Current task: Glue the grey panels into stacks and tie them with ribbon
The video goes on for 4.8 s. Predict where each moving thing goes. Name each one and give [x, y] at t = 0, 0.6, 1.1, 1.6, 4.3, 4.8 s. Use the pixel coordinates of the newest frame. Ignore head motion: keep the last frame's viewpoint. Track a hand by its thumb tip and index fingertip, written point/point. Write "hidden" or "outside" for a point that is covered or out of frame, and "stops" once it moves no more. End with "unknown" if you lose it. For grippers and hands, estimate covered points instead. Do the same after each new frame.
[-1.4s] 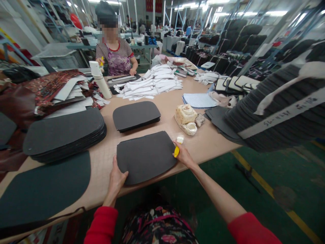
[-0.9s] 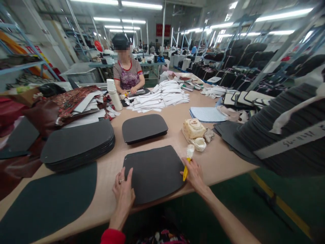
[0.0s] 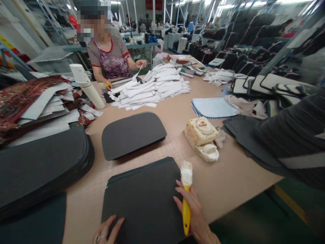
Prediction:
yellow-handled glue brush: [186, 195] [186, 191] [187, 190] [188, 187] hidden hidden
grey rounded panel: [144, 207] [145, 188] [149, 176] [151, 175] [98, 216] [100, 215]
right hand: [178, 197]/[176, 190] [179, 195]/[176, 187] [179, 195]/[176, 186] [180, 192]/[178, 183] unknown

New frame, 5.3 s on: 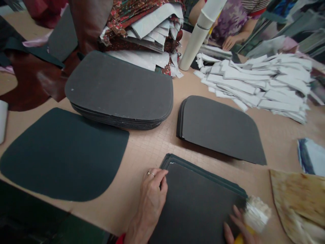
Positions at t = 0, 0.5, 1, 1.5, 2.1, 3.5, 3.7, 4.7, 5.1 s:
yellow-handled glue brush: [250, 227] [248, 228] [256, 232] [198, 182] [196, 182] [256, 217] [256, 218] [236, 222] [234, 222]
grey rounded panel: [196, 211] [194, 215] [205, 226] stops
left hand: [162, 178]/[169, 172] [162, 176]/[170, 172] [163, 179]/[183, 163] [166, 180]/[184, 159] [169, 184]/[184, 165] [209, 205]/[206, 180] [191, 198]/[192, 176] [106, 197]/[114, 188] [91, 191]/[102, 187]
right hand: [224, 225]/[229, 218] [223, 223]/[231, 214] [225, 219]/[233, 217] [191, 182]/[187, 178] [190, 184]/[185, 178] [237, 217]/[238, 203] [237, 216]/[239, 203] [220, 225]/[218, 210] [218, 224]/[216, 209]

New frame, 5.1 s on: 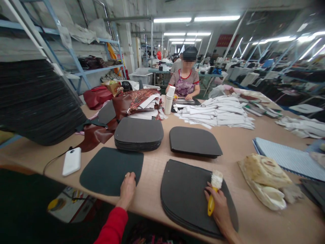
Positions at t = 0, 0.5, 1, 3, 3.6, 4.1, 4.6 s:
yellow-handled glue brush: [214, 191] [214, 192] [206, 199] [196, 194] [197, 197] [199, 192] [228, 202]
dark green leather panel: [112, 171] [112, 171] [112, 171] [112, 171] [110, 172] [116, 167] [186, 194]
left hand: [132, 180]/[136, 180] [155, 189]/[158, 183] [161, 188]/[163, 180] [138, 181]/[137, 168] [131, 171]/[125, 174] [144, 160]/[141, 163] [203, 205]/[205, 194]
right hand: [205, 194]/[205, 189] [204, 194]/[205, 190] [197, 204]/[197, 197] [188, 200]/[187, 195] [190, 201]/[189, 195] [186, 194]/[190, 186] [215, 202]/[222, 191]

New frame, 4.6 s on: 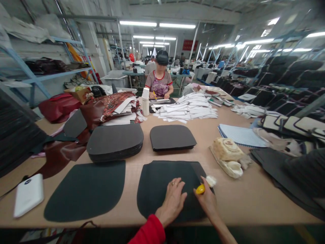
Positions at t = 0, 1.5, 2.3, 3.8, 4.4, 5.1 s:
yellow-handled glue brush: [205, 186] [159, 135] [156, 120] [195, 125] [209, 145] [194, 142]
dark green leather panel: [172, 190] [177, 167] stops
right hand: [195, 189]/[200, 178] [155, 136]/[155, 138] [153, 120]/[154, 122] [193, 124]/[192, 126] [200, 140]/[200, 141] [190, 140]/[190, 143]

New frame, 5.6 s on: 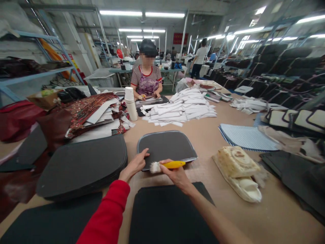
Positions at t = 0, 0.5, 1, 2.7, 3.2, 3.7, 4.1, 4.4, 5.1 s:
yellow-handled glue brush: [168, 165] [227, 158] [208, 136] [237, 96] [249, 142] [263, 200] outside [253, 243] [238, 234]
grey rounded panel: [167, 148] [167, 148] [164, 140] [192, 87] [191, 120] [190, 162] [189, 210] [181, 215] [178, 221]
left hand: [141, 162]/[148, 150] [153, 170]/[155, 154] [142, 154]/[145, 152] [171, 157]/[169, 143] outside/[165, 231] [167, 243]/[165, 223] outside/[135, 220] outside/[131, 220] outside/[127, 223]
right hand: [163, 164]/[163, 163] [217, 153]/[216, 153] [195, 145]/[198, 135] [217, 100]/[222, 99] unknown

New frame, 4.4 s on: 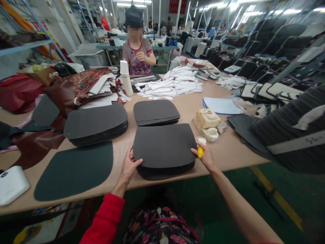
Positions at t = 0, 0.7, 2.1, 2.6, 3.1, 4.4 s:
yellow-handled glue brush: [201, 148] [196, 151] [193, 148] [189, 152] stops
grey rounded panel: [165, 145] [163, 151] [162, 150] [161, 152] stops
left hand: [143, 158]/[133, 146] [144, 163]/[131, 150] [142, 165]/[142, 157] [141, 168]/[143, 158] [141, 169]/[143, 159] [144, 172]/[148, 175]
right hand: [191, 149]/[193, 145] [188, 153]/[191, 144] [188, 152]/[188, 145] [183, 156]/[183, 151] stops

